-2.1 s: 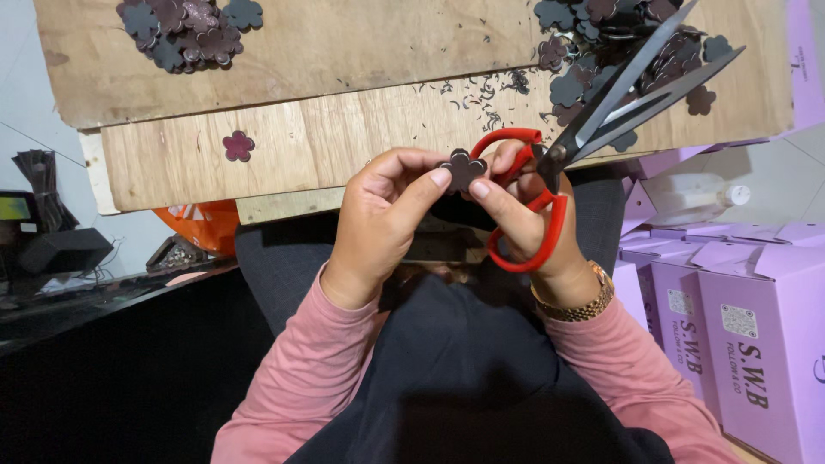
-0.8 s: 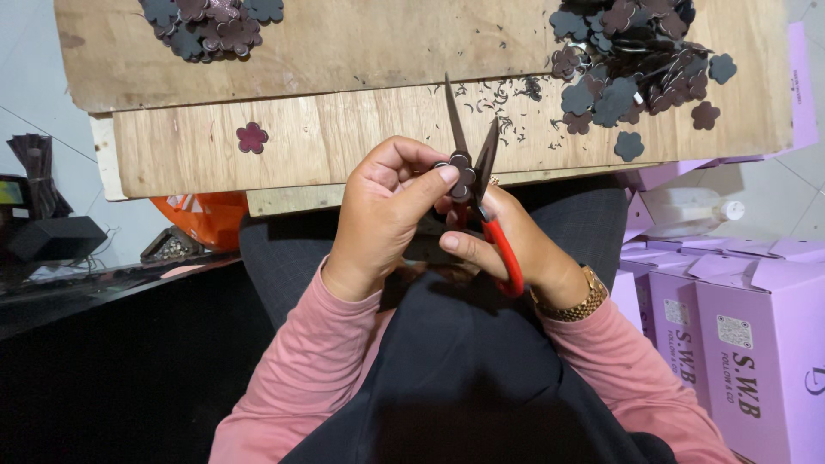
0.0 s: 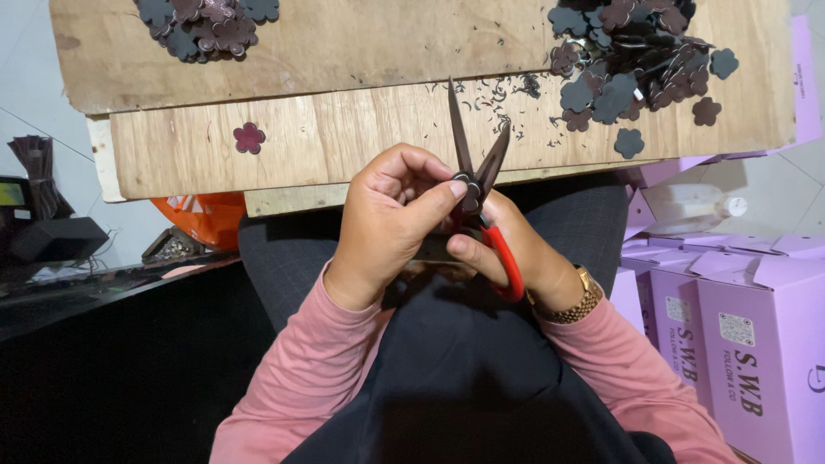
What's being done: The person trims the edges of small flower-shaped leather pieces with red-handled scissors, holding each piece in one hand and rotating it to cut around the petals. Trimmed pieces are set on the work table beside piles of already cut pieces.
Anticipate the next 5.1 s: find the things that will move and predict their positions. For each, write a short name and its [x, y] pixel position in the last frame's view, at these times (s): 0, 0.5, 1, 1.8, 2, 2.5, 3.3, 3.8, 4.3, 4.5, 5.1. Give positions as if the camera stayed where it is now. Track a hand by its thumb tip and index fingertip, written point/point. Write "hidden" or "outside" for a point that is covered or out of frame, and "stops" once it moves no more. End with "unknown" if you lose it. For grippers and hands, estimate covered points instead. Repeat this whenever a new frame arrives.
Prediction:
red-handled scissors: [474, 213] [475, 211] [474, 208] [470, 204] [469, 204] [468, 205] [466, 206] [469, 195] [464, 207] [465, 208] [469, 198]
dark brown leather flower: [463, 192] [463, 191] [462, 188] [454, 182] [452, 183] [450, 182] [451, 186] [442, 184] [436, 180] stops
left hand: [455, 184]/[446, 174] [452, 187]/[447, 177] [450, 182]/[445, 175] [445, 178]/[440, 168] [442, 177]/[438, 167] [437, 175]/[433, 163] [441, 176]/[436, 167] [434, 177]/[435, 164] [439, 178]/[424, 144] [439, 178]/[419, 147] [434, 176]/[418, 151]
right hand: [446, 246]/[439, 214] [455, 249]/[446, 227] [458, 242]/[446, 222] [461, 237]/[448, 220] [457, 238]/[454, 225] [461, 244]/[450, 224] [462, 239]/[451, 225] [461, 232]/[456, 223] [456, 248]/[445, 221] [457, 246]/[451, 228] [460, 229]/[461, 230]

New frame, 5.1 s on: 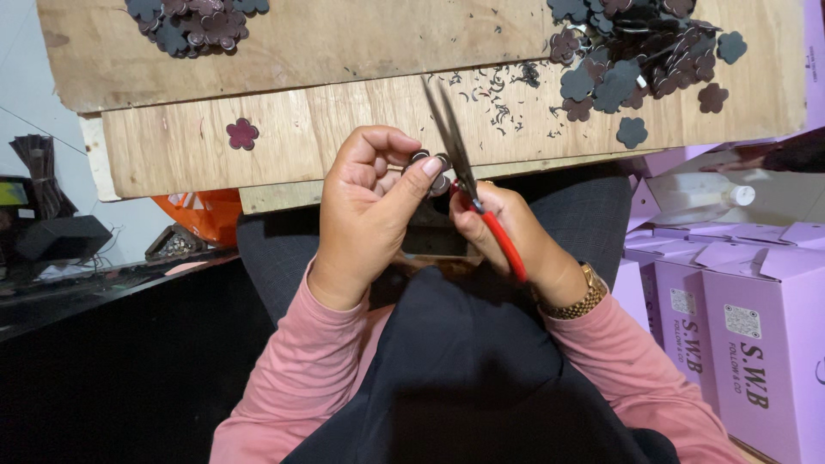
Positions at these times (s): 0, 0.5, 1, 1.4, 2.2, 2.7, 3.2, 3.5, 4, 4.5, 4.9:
red-handled scissors: [468, 191] [457, 202] [460, 197] [460, 199] [456, 202] [457, 200] [458, 202] [457, 199] [464, 190] [478, 170] [466, 186]
dark brown leather flower: [431, 171] [417, 167] [423, 168] [423, 168] [417, 161] [420, 163] [420, 166] [420, 165] [421, 160] [431, 143] [426, 150]
left hand: [430, 168]/[414, 143] [425, 164]/[421, 142] [434, 163]/[427, 144] [431, 166]/[420, 141] [424, 166]/[408, 134] [429, 170]/[405, 133] [431, 171]/[403, 136] [429, 171]/[402, 136] [426, 167]/[413, 134] [413, 153]/[417, 114] [422, 151]/[423, 129]
right hand: [458, 223]/[460, 224] [445, 243]/[437, 206] [450, 235]/[443, 211] [452, 232]/[449, 222] [448, 247]/[443, 213] [447, 240]/[442, 212] [452, 241]/[441, 216] [455, 237]/[447, 227] [466, 228]/[456, 226] [483, 197]/[452, 201] [463, 230]/[441, 214]

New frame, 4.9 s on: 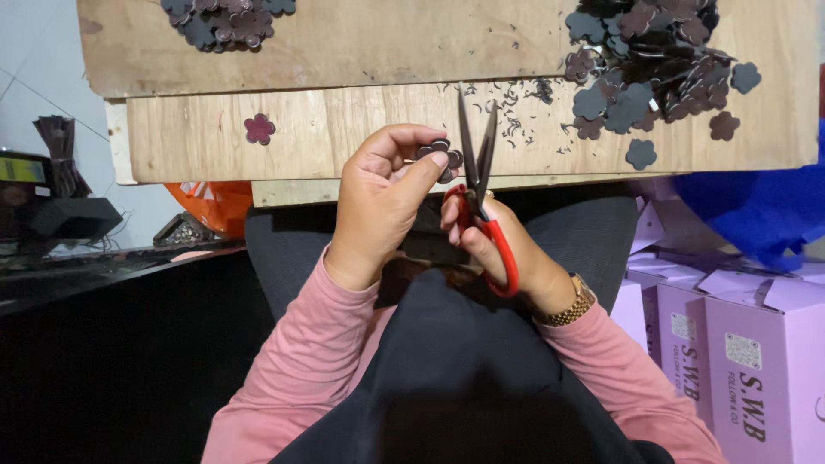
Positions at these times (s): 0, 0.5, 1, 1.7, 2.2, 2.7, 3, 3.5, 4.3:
red-handled scissors: [476, 196] [482, 189] [478, 191] [473, 197] [474, 199] [476, 199] [476, 198] [549, 175] [638, 192]
dark brown leather flower: [440, 159] [452, 155] [456, 169] [459, 167] [458, 149] [453, 136] [452, 137] [344, 81] hidden
left hand: [435, 159]/[438, 137] [444, 160]/[450, 124] [447, 170]/[452, 140] [450, 178]/[452, 135] [448, 166]/[449, 115] [425, 158]/[438, 98] [434, 158]/[438, 101] [342, 87]/[331, 72] [465, 151]/[418, 95]
right hand: [470, 238]/[449, 221] [477, 225]/[451, 212] [458, 224]/[451, 213] [452, 226]/[449, 217] [452, 228]/[450, 220] [452, 226]/[451, 217] [453, 227]/[452, 218] [517, 189]/[508, 182] [607, 187]/[591, 178]

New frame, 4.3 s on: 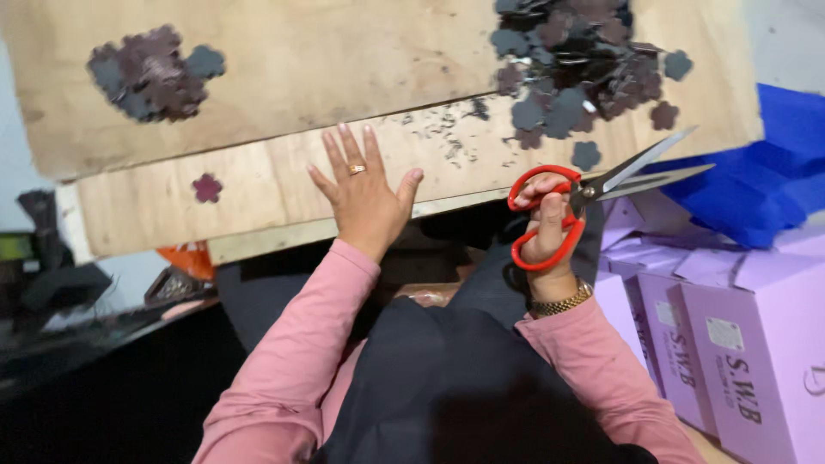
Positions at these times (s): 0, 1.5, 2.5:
red-handled scissors: [586, 192] [529, 59] [465, 207]
dark brown leather flower: hidden [426, 118] [410, 179]
left hand: [420, 172]/[364, 126] [409, 143]/[413, 123] [396, 192]/[395, 160]
right hand: [555, 191]/[541, 184] [446, 116]/[467, 91] [423, 267]/[421, 219]

